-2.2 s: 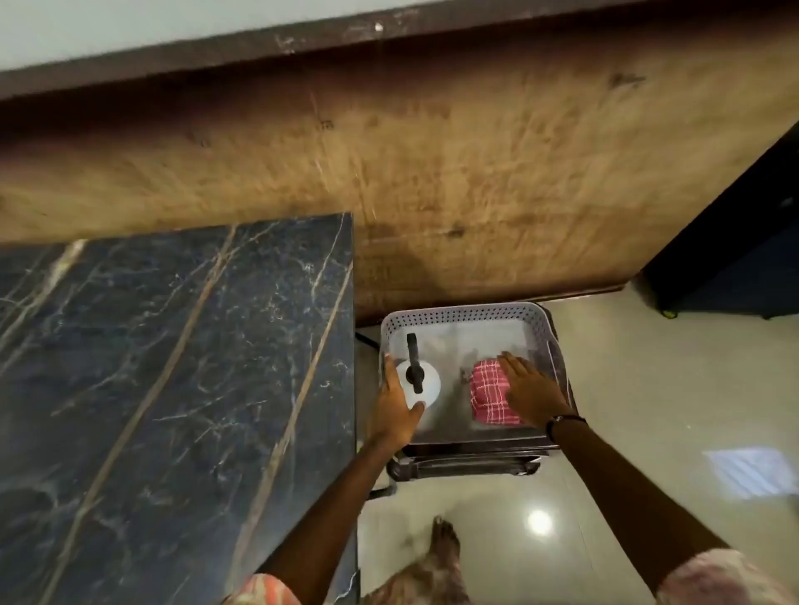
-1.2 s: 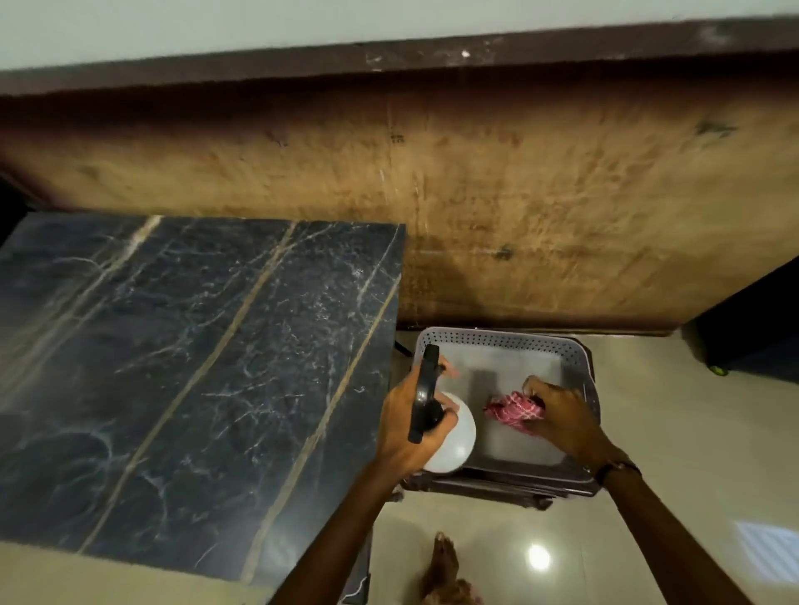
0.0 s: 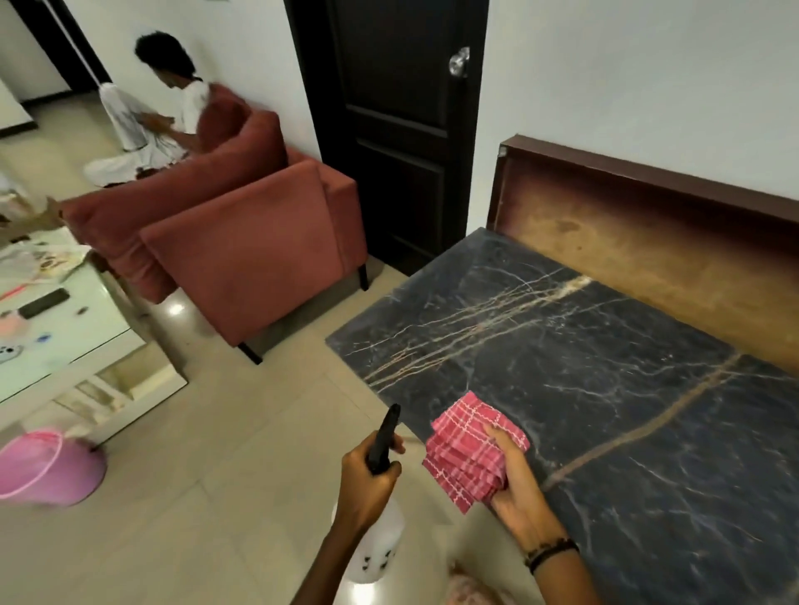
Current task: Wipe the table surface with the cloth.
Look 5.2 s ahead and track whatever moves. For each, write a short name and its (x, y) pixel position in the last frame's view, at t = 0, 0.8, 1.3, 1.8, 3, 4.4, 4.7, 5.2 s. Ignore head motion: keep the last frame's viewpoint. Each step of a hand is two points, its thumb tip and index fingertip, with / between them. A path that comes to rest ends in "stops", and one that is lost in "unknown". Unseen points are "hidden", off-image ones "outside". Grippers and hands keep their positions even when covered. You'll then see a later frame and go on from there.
white spray bottle with black trigger: (378, 534) (326, 409) (303, 367) (292, 352) (310, 341) (364, 290) (365, 288) (371, 284)
red checked cloth: (472, 449) (420, 343) (394, 340) (386, 317) (389, 325) (441, 284) (414, 311) (419, 289)
left hand: (392, 470)/(403, 452) (350, 374)/(352, 370) (340, 345)/(344, 338) (318, 332)/(327, 324) (334, 323)/(343, 317) (382, 277)/(392, 264) (384, 274)/(391, 264) (389, 269)/(394, 261)
right hand: (480, 427)/(471, 429) (425, 322)/(427, 329) (369, 342)/(386, 337) (356, 326)/(376, 316) (370, 344)/(372, 323) (413, 291)/(428, 281) (394, 326)/(397, 310) (390, 299)/(398, 285)

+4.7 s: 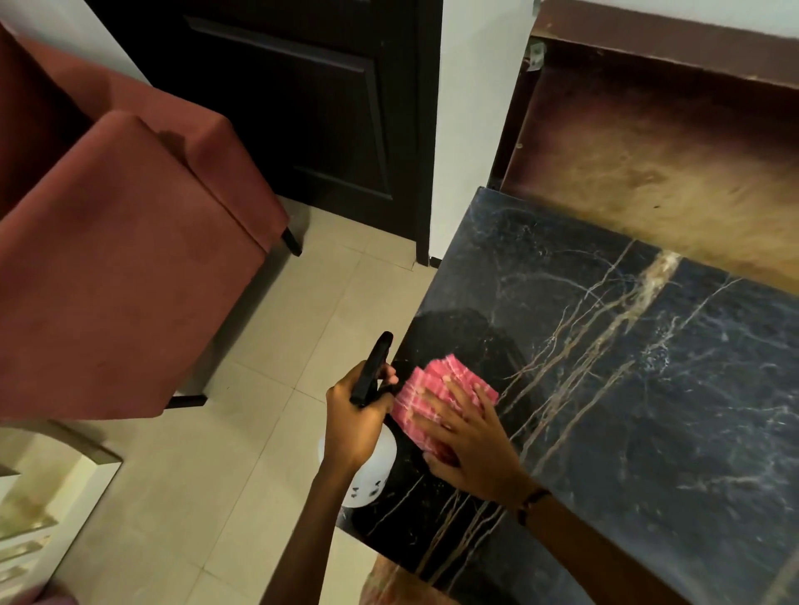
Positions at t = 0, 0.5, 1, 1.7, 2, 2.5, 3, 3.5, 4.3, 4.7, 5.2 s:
white spray bottle with black trigger: (373, 462) (380, 445) (404, 402) (433, 350) (446, 336) (475, 333) (501, 346) (521, 375) (527, 404) (520, 436) (490, 499)
red checked cloth: (441, 399) (430, 350) (478, 278) (480, 243) (538, 257) (533, 270) (556, 258) (629, 252) (621, 296) (670, 361) (580, 426)
left hand: (389, 399)/(398, 380) (394, 382)/(399, 369) (415, 352)/(425, 328) (449, 304)/(460, 284) (462, 290)/(477, 270) (493, 290)/(502, 276) (517, 301)/(538, 282) (538, 327)/(560, 309) (544, 352)/(571, 336) (536, 381)/(564, 363) (511, 437)/(537, 428)
right hand: (425, 452)/(416, 413) (396, 394)/(396, 355) (446, 315)/(455, 279) (448, 275)/(455, 246) (513, 292)/(517, 256) (510, 308)/(509, 268) (525, 292)/(528, 256) (584, 271)/(594, 242) (580, 327)/(594, 285) (639, 384)/(648, 349) (553, 467)/(555, 414)

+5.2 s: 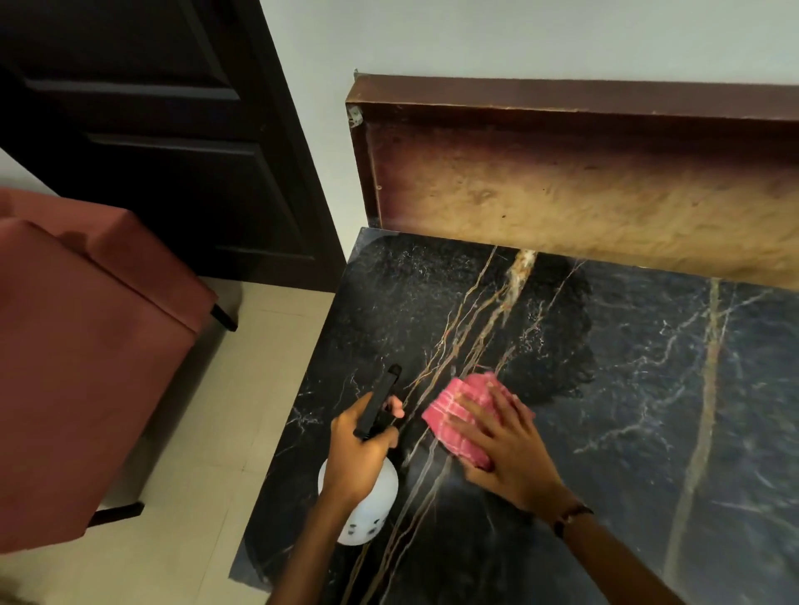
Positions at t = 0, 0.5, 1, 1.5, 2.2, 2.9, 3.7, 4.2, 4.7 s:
white spray bottle with black trigger: (373, 498) (359, 564) outside outside outside outside outside outside outside
red checked cloth: (474, 415) (448, 389) (493, 414) (494, 522) (487, 548) (547, 553) (585, 564) outside outside
left hand: (392, 434)/(405, 416) (380, 488)/(393, 469) (371, 558)/(384, 541) outside/(374, 602) outside outside outside outside outside
right hand: (459, 463)/(451, 410) (415, 429)/(422, 383) (455, 454)/(464, 405) (484, 583)/(469, 514) (469, 602)/(459, 533) outside/(518, 542) outside/(545, 565) outside/(647, 598) outside

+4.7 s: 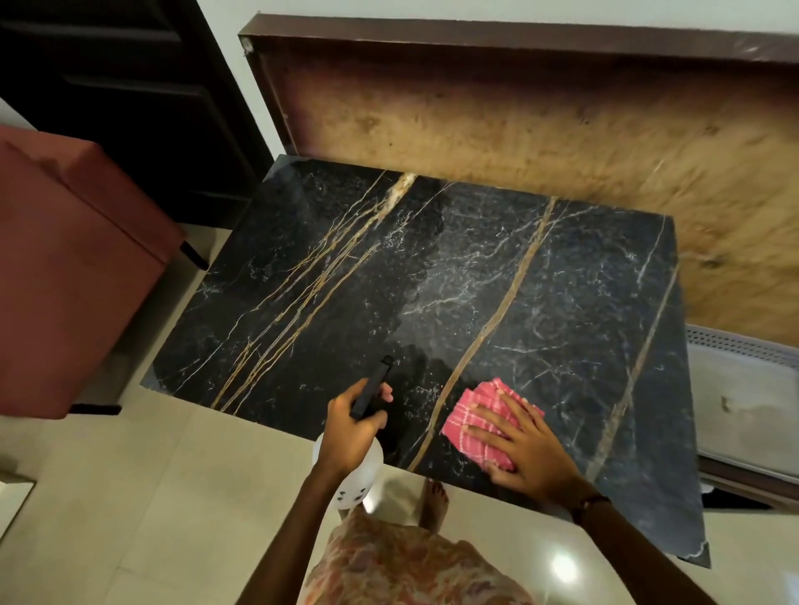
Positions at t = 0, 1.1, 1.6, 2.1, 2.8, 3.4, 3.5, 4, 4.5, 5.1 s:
white spray bottle with black trigger: (362, 469) (357, 344) (371, 298) (375, 260) (381, 238) (396, 238) (406, 240) (451, 251) (480, 276) (484, 330)
red checked cloth: (489, 422) (408, 330) (434, 255) (469, 218) (451, 179) (508, 191) (493, 187) (554, 201) (572, 245) (573, 299)
left hand: (380, 417)/(391, 396) (381, 309)/(389, 294) (390, 270)/(399, 258) (395, 232)/(405, 214) (401, 211)/(409, 197) (417, 214)/(429, 198) (427, 215)/(439, 200) (470, 225)/(484, 211) (498, 249)/(511, 235) (498, 296)/(511, 282)
right hand: (484, 467)/(468, 420) (392, 371)/(380, 337) (408, 280)/(415, 259) (442, 238)/(452, 222) (421, 191)/(436, 177) (477, 205)/(494, 190) (462, 203)/(476, 188) (529, 222)/(537, 199) (552, 274)/(555, 241) (555, 329)/(551, 295)

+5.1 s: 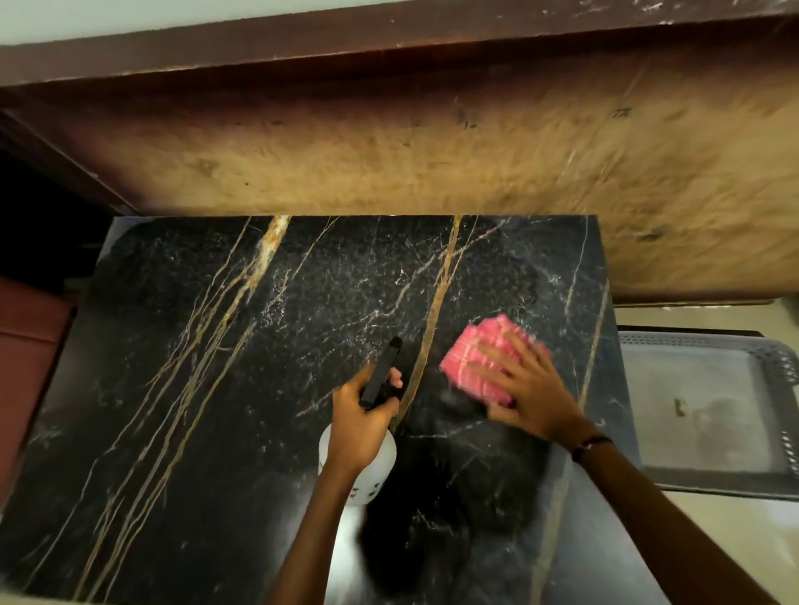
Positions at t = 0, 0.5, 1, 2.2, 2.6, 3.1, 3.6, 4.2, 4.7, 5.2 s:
white spray bottle with black trigger: (375, 463) (398, 552) outside outside outside outside (506, 522) (500, 408) (503, 359) (498, 350)
red checked cloth: (492, 359) (458, 449) (438, 463) (502, 523) (602, 571) (559, 521) (541, 370) (524, 283) (519, 254) (563, 255)
left hand: (391, 400)/(402, 382) (412, 474)/(424, 461) (420, 555)/(430, 536) outside outside outside/(500, 595) (520, 456)/(534, 439) (512, 355)/(523, 336) (515, 309)/(525, 290) (501, 307)/(511, 285)
right hand: (476, 403)/(466, 357) (449, 505)/(427, 454) (421, 526)/(404, 466) (465, 570)/(470, 507) outside/(586, 546) (538, 569)/(532, 509) (516, 413)/(511, 365) (500, 321)/(496, 284) (494, 287)/(494, 254) (521, 272)/(540, 242)

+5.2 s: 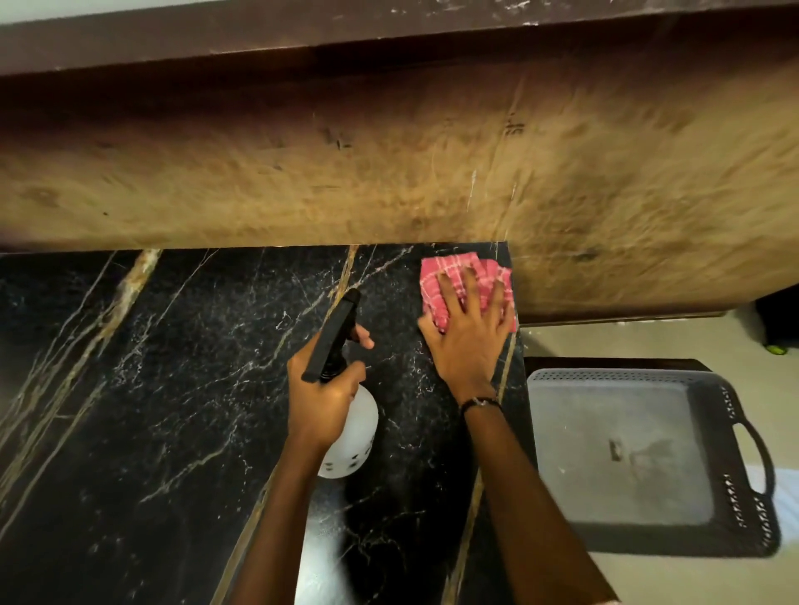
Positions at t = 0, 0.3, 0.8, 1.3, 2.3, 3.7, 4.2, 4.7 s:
white spray bottle with black trigger: (352, 428) (362, 429) (362, 430) (364, 430) outside outside outside outside
red checked cloth: (466, 291) (484, 246) (504, 321) (429, 261) (534, 603) outside outside outside
left hand: (361, 370)/(373, 341) (378, 361)/(390, 343) (375, 362)/(387, 343) (376, 362)/(389, 339) outside outside outside outside
right hand: (418, 312)/(443, 275) (440, 268)/(466, 232) (467, 347)/(502, 314) (397, 296)/(407, 255) outside/(529, 583) outside outside outside

